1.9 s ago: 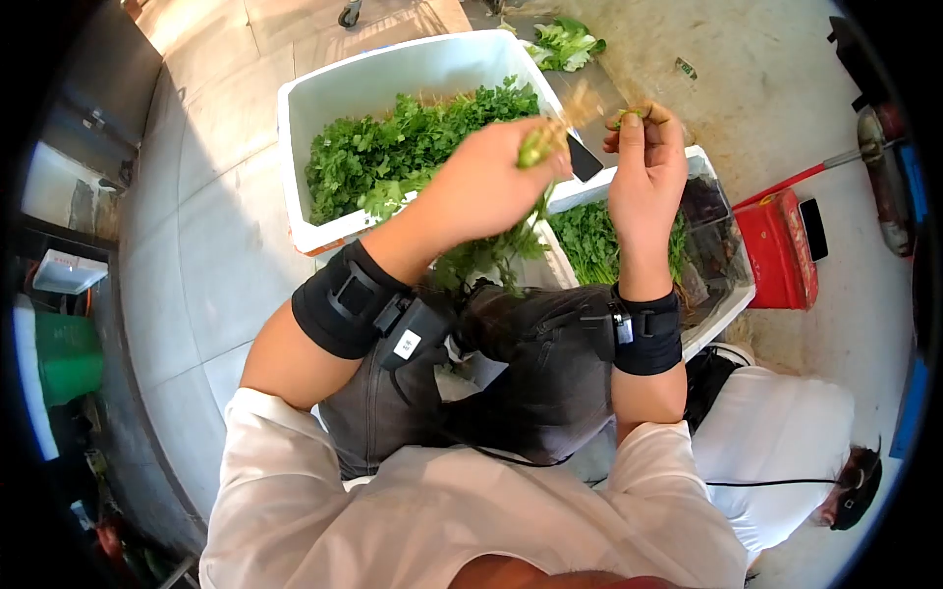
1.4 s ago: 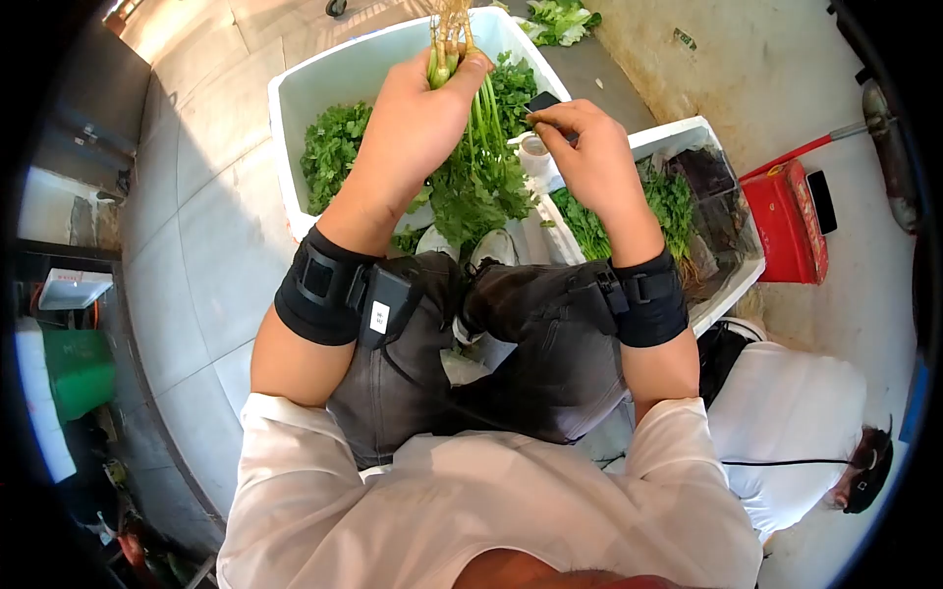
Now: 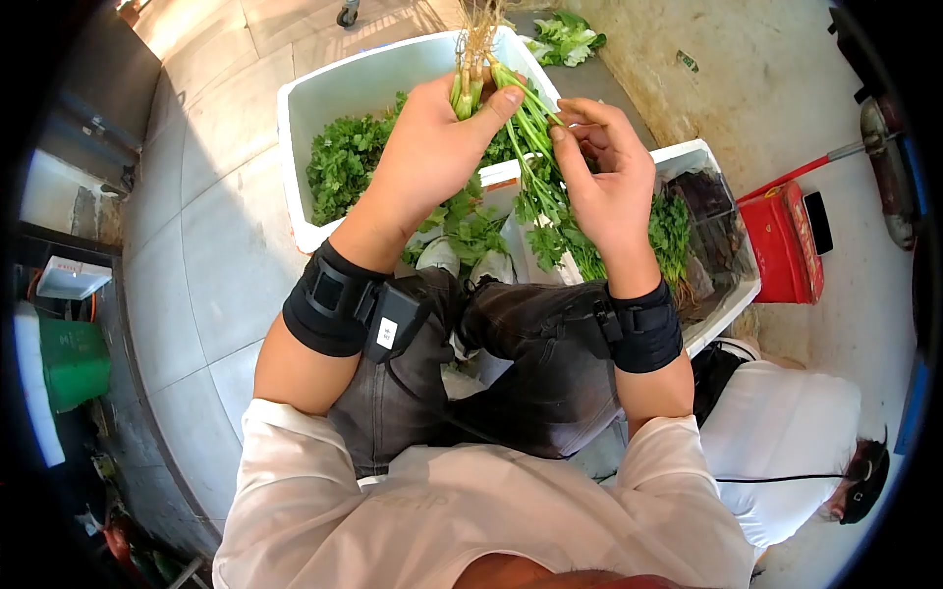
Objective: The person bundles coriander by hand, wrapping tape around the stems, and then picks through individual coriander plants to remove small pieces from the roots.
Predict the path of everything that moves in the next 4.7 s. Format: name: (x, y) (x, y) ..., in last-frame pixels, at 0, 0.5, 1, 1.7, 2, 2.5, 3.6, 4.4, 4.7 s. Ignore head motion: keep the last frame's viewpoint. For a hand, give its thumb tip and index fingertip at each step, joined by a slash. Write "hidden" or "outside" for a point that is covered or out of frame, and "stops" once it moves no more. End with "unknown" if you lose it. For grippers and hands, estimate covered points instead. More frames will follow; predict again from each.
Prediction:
coriander bunch with roots: (498, 144) (499, 159) (495, 165) (468, 141) (466, 145) (488, 154) (494, 149) (525, 190) (545, 187)
left hand: (514, 88)/(521, 86) (512, 99)/(523, 96) (519, 102)/(523, 108) (476, 70)/(468, 80) (467, 58)/(460, 71) (505, 71)/(515, 78) (524, 123)/(503, 94) (549, 98)/(570, 110) (578, 118)/(583, 135)
right hand: (560, 128)/(560, 100) (548, 138)/(535, 115) (538, 148)/(536, 131) (556, 136)/(560, 130) (541, 149)/(540, 137) (526, 149)/(529, 115) (545, 138)/(548, 133) (576, 149)/(582, 123) (600, 149)/(608, 132)

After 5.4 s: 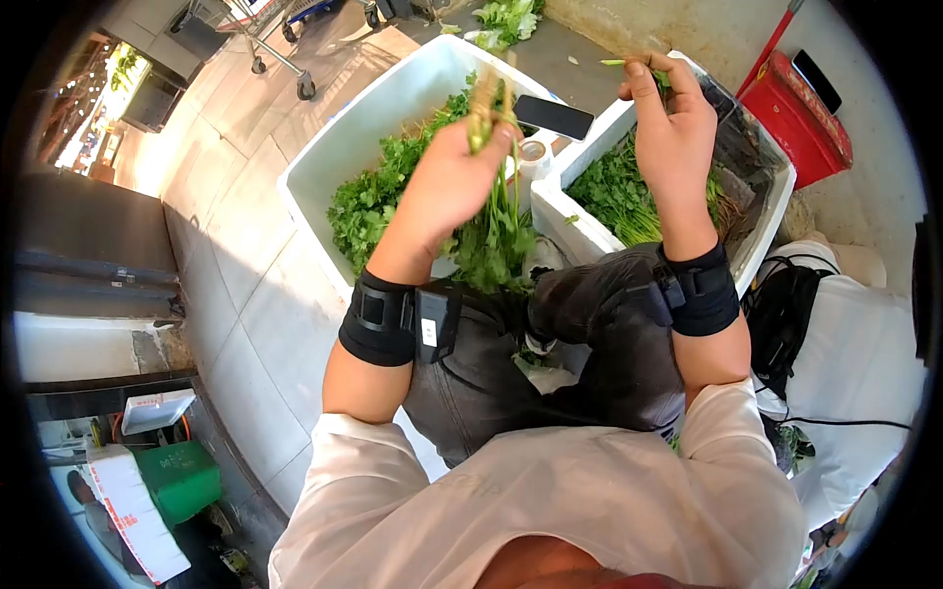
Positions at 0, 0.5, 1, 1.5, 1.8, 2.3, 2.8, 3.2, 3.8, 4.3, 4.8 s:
coriander bunch with roots: (492, 191) (443, 155) (475, 166) (494, 169) (498, 164) (499, 186) (464, 165) (481, 180) (488, 182) (487, 182) (481, 147)
left hand: (513, 122)/(519, 134) (407, 102)/(435, 91) (439, 98)/(465, 79) (482, 108)/(495, 78) (489, 113)/(497, 88) (491, 112)/(496, 101) (418, 95)/(425, 82) (449, 96)/(459, 91) (464, 100)/(480, 101) (480, 110)/(481, 113) (450, 88)/(448, 93)
right hand: (628, 64)/(625, 56) (542, 142)/(526, 120) (518, 163)/(507, 127) (527, 144)/(519, 138) (541, 123)/(532, 125) (529, 165)/(521, 155) (537, 133)/(537, 126) (532, 156)/(522, 127) (526, 156)/(526, 145) (534, 150)/(539, 144) (581, 142)/(582, 138)

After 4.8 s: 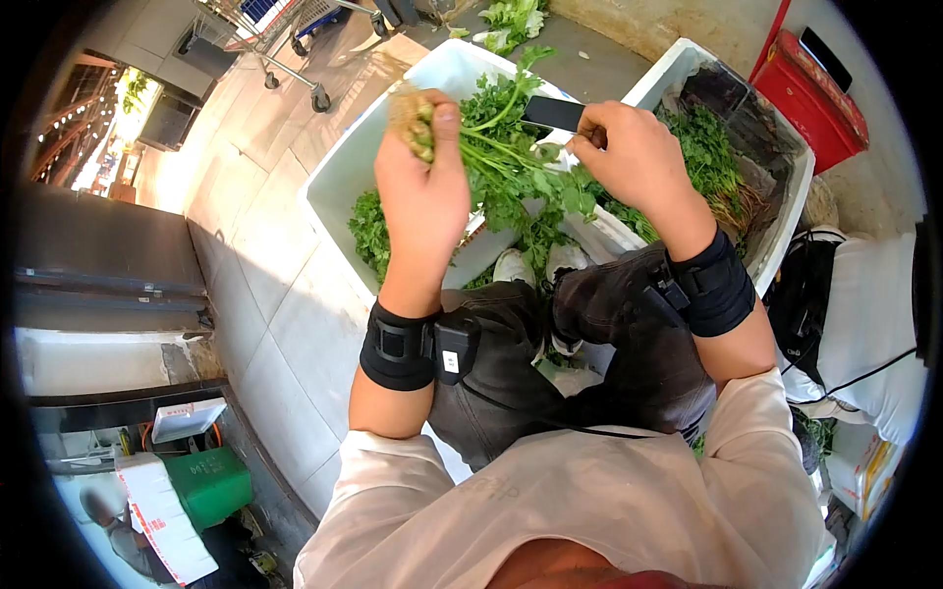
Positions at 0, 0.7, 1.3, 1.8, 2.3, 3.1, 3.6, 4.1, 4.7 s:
coriander bunch with roots: (486, 155) (483, 182) (494, 177) (499, 180) (494, 185) (501, 183) (505, 184) (498, 174) (505, 184)
left hand: (448, 99)/(449, 104) (445, 105)/(458, 100) (477, 114)/(474, 104) (484, 116)/(483, 105) (485, 128)/(482, 126) (490, 123)/(487, 124) (504, 125)/(501, 129) (471, 110)/(480, 109) (491, 107)/(495, 117)
right hand: (590, 141)/(591, 136) (540, 136)/(529, 105) (541, 151)/(529, 130) (548, 159)/(540, 143) (562, 137)/(543, 136) (550, 142)/(543, 130) (559, 140)/(557, 146) (562, 128)/(541, 125) (539, 168)/(531, 140)

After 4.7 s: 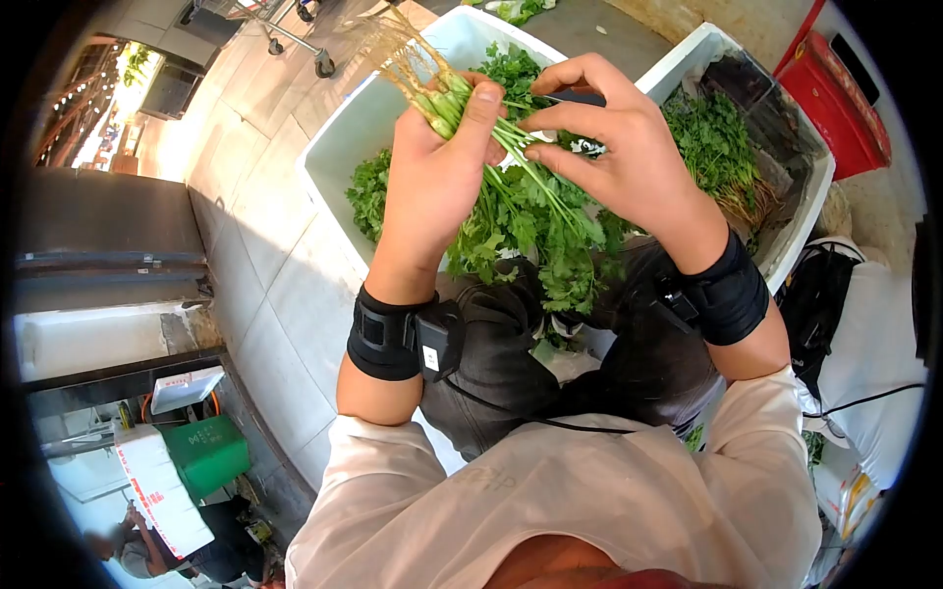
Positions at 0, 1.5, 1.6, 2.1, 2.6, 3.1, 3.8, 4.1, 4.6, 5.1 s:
coriander bunch with roots: (504, 165) (466, 127) (470, 128) (487, 139) (501, 201) (423, 212) (406, 221) (410, 221) (410, 222) (424, 212)
left hand: (491, 77)/(497, 89) (411, 72)/(421, 85) (413, 73)/(424, 87) (458, 72)/(456, 79) (479, 105)/(503, 88) (369, 124)/(395, 131) (352, 164)/(375, 157) (362, 154)/(384, 158) (375, 149)/(396, 148) (398, 155)/(411, 145)
right hand: (544, 148)/(537, 117) (569, 108)/(589, 148) (582, 112)/(609, 143) (537, 127)/(531, 64) (505, 131)/(492, 148) (441, 162)/(422, 133) (425, 135)/(421, 135) (437, 136)/(434, 134) (426, 165)/(418, 144) (431, 156)/(427, 133)

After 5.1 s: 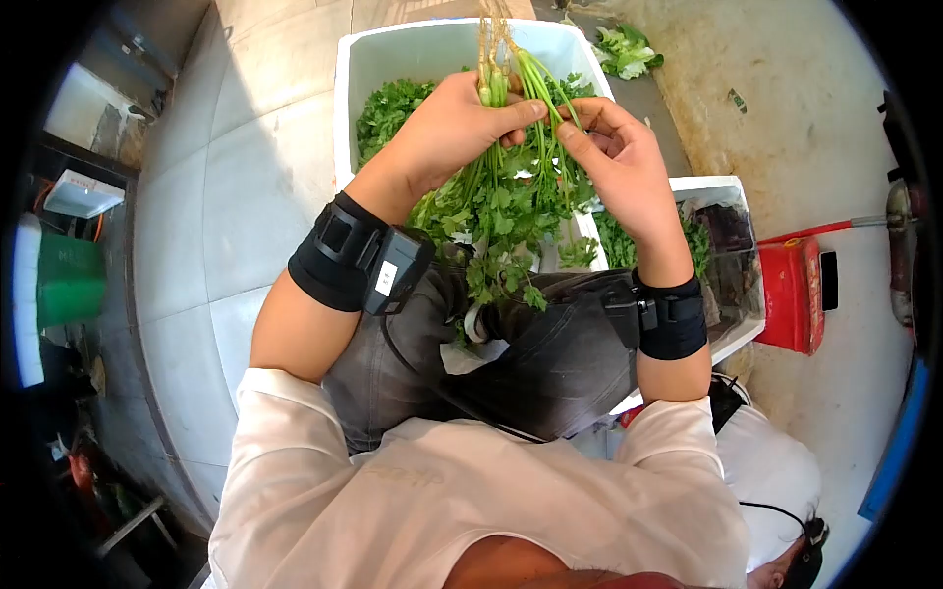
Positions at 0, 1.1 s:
left hand: (544, 105)/(547, 105) (556, 125)/(563, 120)

